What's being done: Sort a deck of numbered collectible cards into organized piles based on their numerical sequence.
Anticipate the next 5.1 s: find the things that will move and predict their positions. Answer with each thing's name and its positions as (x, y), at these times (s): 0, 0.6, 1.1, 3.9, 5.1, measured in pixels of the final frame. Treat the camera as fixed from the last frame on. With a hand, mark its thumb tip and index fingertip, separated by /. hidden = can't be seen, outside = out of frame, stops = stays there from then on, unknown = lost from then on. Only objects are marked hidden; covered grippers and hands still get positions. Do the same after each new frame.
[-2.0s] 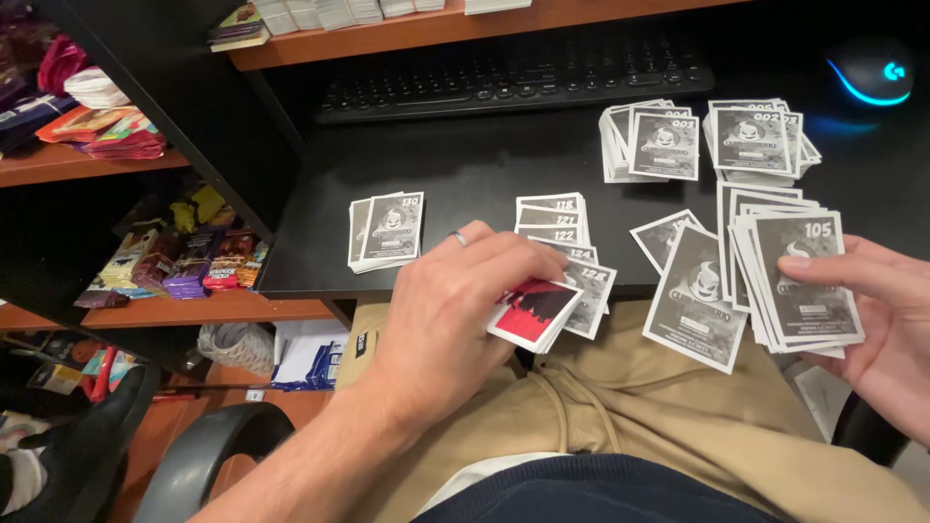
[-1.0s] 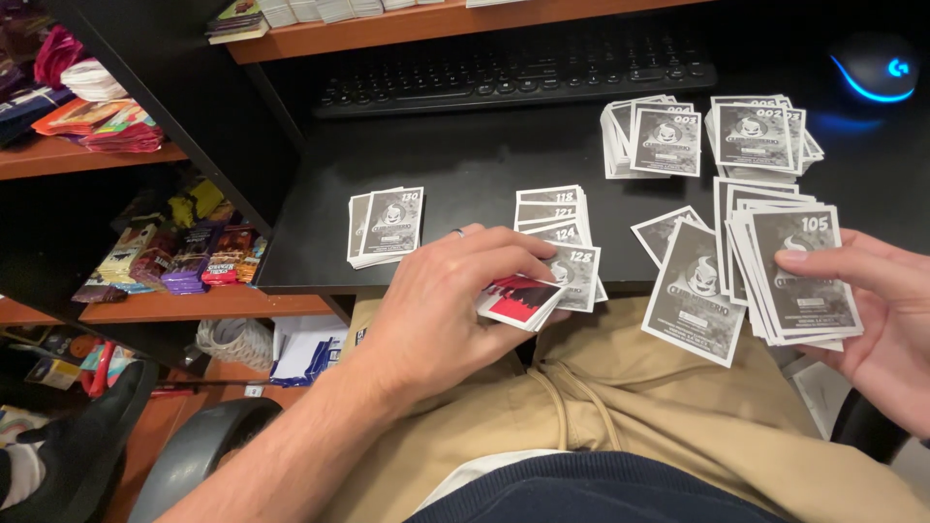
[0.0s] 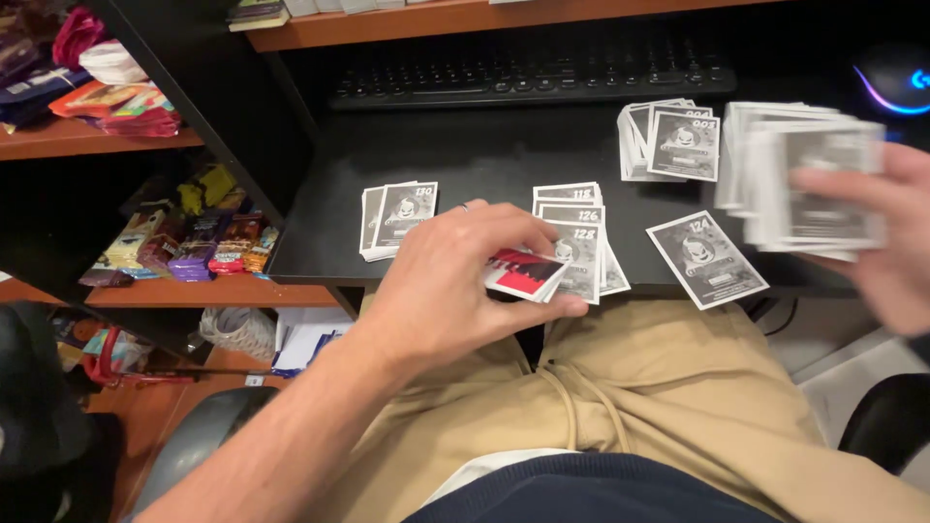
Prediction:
card stack topped by 105: (817, 186) (813, 339) (819, 300) hidden hidden
small card stack with red picture face: (525, 275) (643, 276) (660, 175) hidden hidden
single card numbered 124: (706, 260) (706, 260) (781, 217) hidden hidden
card pile topped by 128: (575, 247) (556, 209) stops
stack of grey cards numbered 130 and up: (397, 218) (397, 218) (397, 218) (397, 218) (420, 343)
left hand: (582, 309)/(544, 267) (679, 291)/(691, 293) (712, 164)/(696, 171) (477, 211)/(473, 248) (451, 317)/(482, 316)
right hand: (796, 180)/(790, 140) (809, 327)/(789, 306) (827, 288)/(792, 263) (556, 117)/(536, 25) (412, 408)/(352, 252)

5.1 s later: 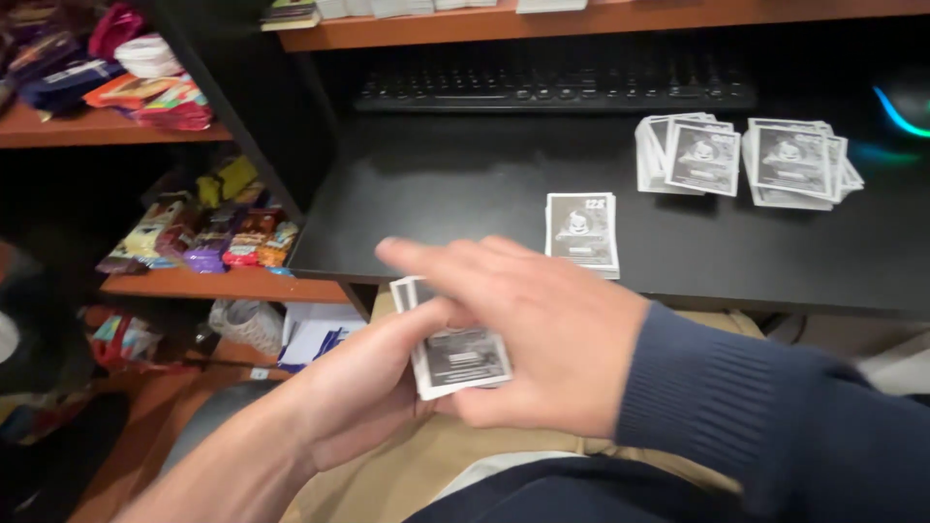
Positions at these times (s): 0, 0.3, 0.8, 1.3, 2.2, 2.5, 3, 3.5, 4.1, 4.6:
stack of grey cards numbered 130 and up: (453, 343) (539, 273) (572, 294) (558, 294) (558, 289) (550, 290) (518, 285) (536, 289) stops
small bunch of cards numbered 130–138: hidden hidden (698, 285) (655, 309) (662, 291) (679, 290) (731, 278) (684, 294) (687, 283) (703, 290)
single card numbered 138: hidden hidden hidden hidden hidden hidden hidden hidden (558, 291) (608, 306)
left hand: (481, 320)/(510, 321) (565, 259)/(583, 240) (601, 276)/(607, 266) (625, 290)/(602, 275) (593, 271)/(605, 257) (586, 276)/(579, 262) (555, 271)/(544, 256) (560, 268)/(564, 257) (572, 266)/(573, 256) (581, 276)/(572, 250)
right hand: (441, 406)/(390, 251) (569, 292)/(574, 182) (682, 245)/(627, 225) (595, 254)/(552, 258) (637, 236)/(598, 246) (647, 246)/(617, 222) (705, 227)/(654, 211) (654, 266)/(625, 249) (659, 232)/(611, 223) (636, 259)/(613, 230)

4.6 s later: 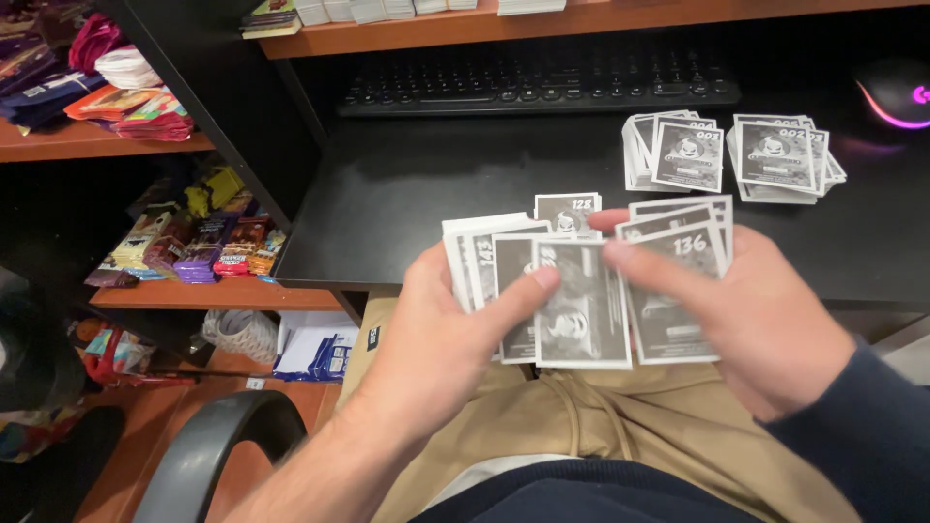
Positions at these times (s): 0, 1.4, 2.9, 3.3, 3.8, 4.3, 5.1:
stack of grey cards numbered 130 and up: (497, 283) (426, 223) (412, 228) stops
small bunch of cards numbered 130–138: (674, 282) (710, 267) (554, 275) (520, 264) (522, 257) (530, 258) (531, 254)
single card numbered 138: (581, 302) (630, 287) (608, 279) (616, 287) (628, 297) (634, 306) (639, 316)
left hand: (551, 273)/(544, 247) (432, 214)/(403, 196) (565, 248)/(613, 273) (545, 243)/(557, 250) (536, 243)/(527, 241) (527, 239)/(528, 231) (554, 256)/(523, 224)
right hand: (607, 254)/(586, 226) (640, 260)/(636, 206) (613, 256)/(589, 277) (621, 267)/(622, 257) (623, 276)/(629, 253) (630, 282)/(654, 255) (635, 292)/(622, 265)

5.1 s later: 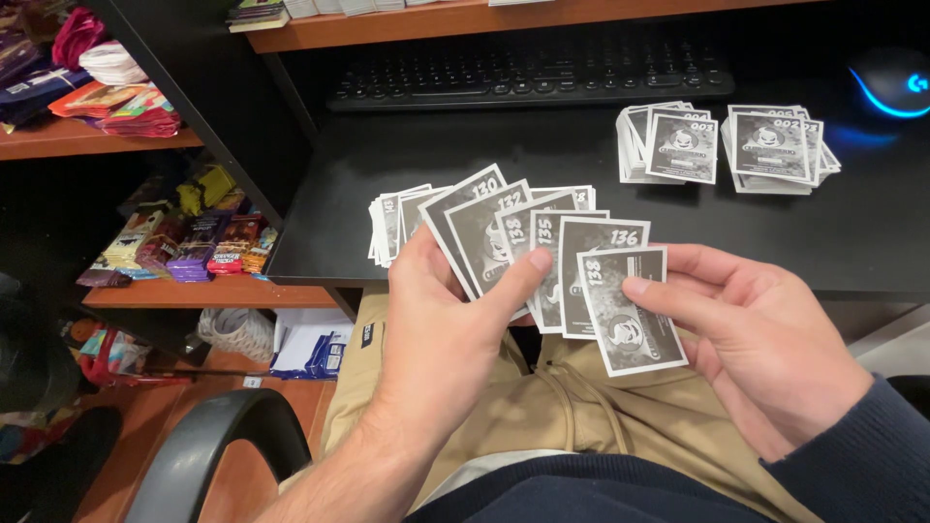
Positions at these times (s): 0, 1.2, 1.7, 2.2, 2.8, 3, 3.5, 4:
single card numbered 138: (632, 311) (665, 264) (640, 275) (646, 269) (658, 258) (645, 265) (656, 260) (711, 250)
left hand: (546, 251)/(514, 219) (545, 250)/(497, 214) (556, 252)/(511, 221) (531, 242)/(516, 222) (550, 246)/(525, 239) (555, 248)/(539, 232) (547, 252)/(534, 238) (534, 240)/(513, 243)
right hand: (628, 287)/(615, 259) (673, 242)/(693, 218) (637, 256)/(663, 228) (644, 252)/(671, 217) (659, 238)/(692, 197) (648, 245)/(677, 206) (657, 241)/(665, 216) (696, 235)/(722, 215)

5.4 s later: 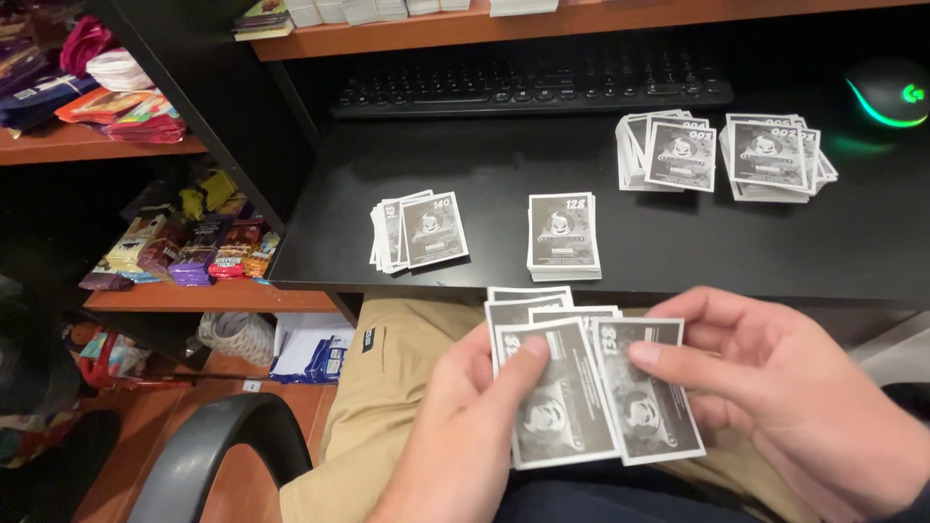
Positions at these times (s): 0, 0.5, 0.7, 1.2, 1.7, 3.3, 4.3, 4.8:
small bunch of cards numbered 130–138: (549, 381) (540, 389) (540, 395) (556, 391) (538, 263) (559, 226) stops
single card numbered 138: (650, 389) (635, 408) (636, 408) (698, 315) hidden (697, 272) stops
left hand: (548, 334)/(579, 315) (518, 341)/(554, 302) (532, 357)/(564, 318) (538, 359)/(571, 331) (522, 247)/(518, 200) (559, 222)/(630, 257) (598, 301)/(604, 286) (572, 302)/(594, 315)
right hand: (639, 348)/(641, 329) (624, 376)/(630, 356) (629, 375)/(632, 358) (695, 282)/(687, 256) (720, 182)/(721, 153) unknown

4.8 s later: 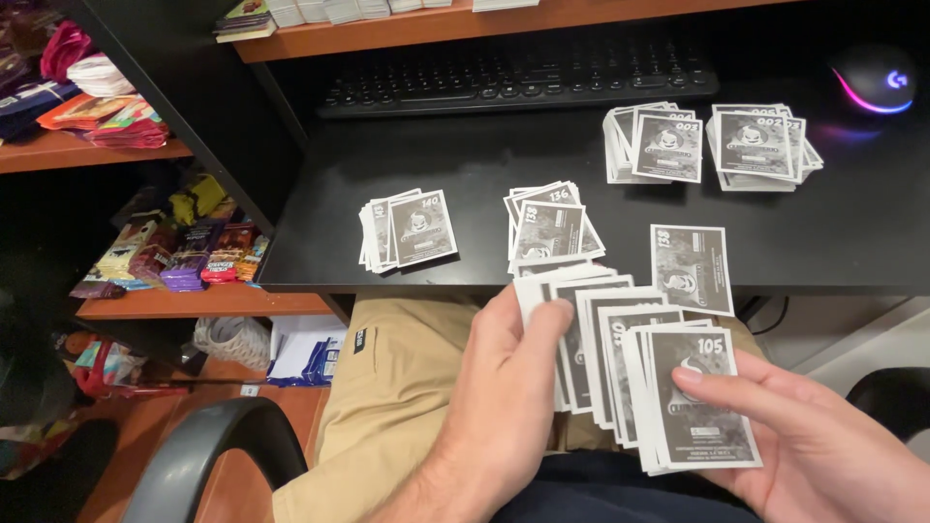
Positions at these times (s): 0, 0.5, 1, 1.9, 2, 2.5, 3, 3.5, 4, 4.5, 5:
card stack topped by 105: (671, 389) (681, 395) (679, 401) (681, 396) (688, 395) (749, 317) (632, 371) (637, 421) (626, 329) hidden hidden
single card numbered 138: (690, 269) (690, 269) (690, 269) (690, 269) (690, 269) (682, 245) hidden hidden hidden hidden hidden
left hand: (562, 302)/(585, 315) (581, 301)/(585, 275) (590, 298)/(587, 282) (574, 288)/(599, 278) (591, 294)/(601, 281) (573, 293)/(608, 295) (620, 328)/(636, 312) (669, 335)/(707, 374) (650, 287)/(682, 286) (565, 283)/(619, 315) (499, 246)/(567, 293)
right hand: (619, 314)/(602, 237) (640, 319)/(620, 260) (661, 324)/(634, 279) (684, 333)/(648, 305) (685, 331)/(647, 304) (742, 301)/(718, 284) (643, 334)/(630, 289) (588, 522)/(559, 281) (602, 416)/(576, 259) (684, 69)/(676, 67) (600, 143)/(586, 73)

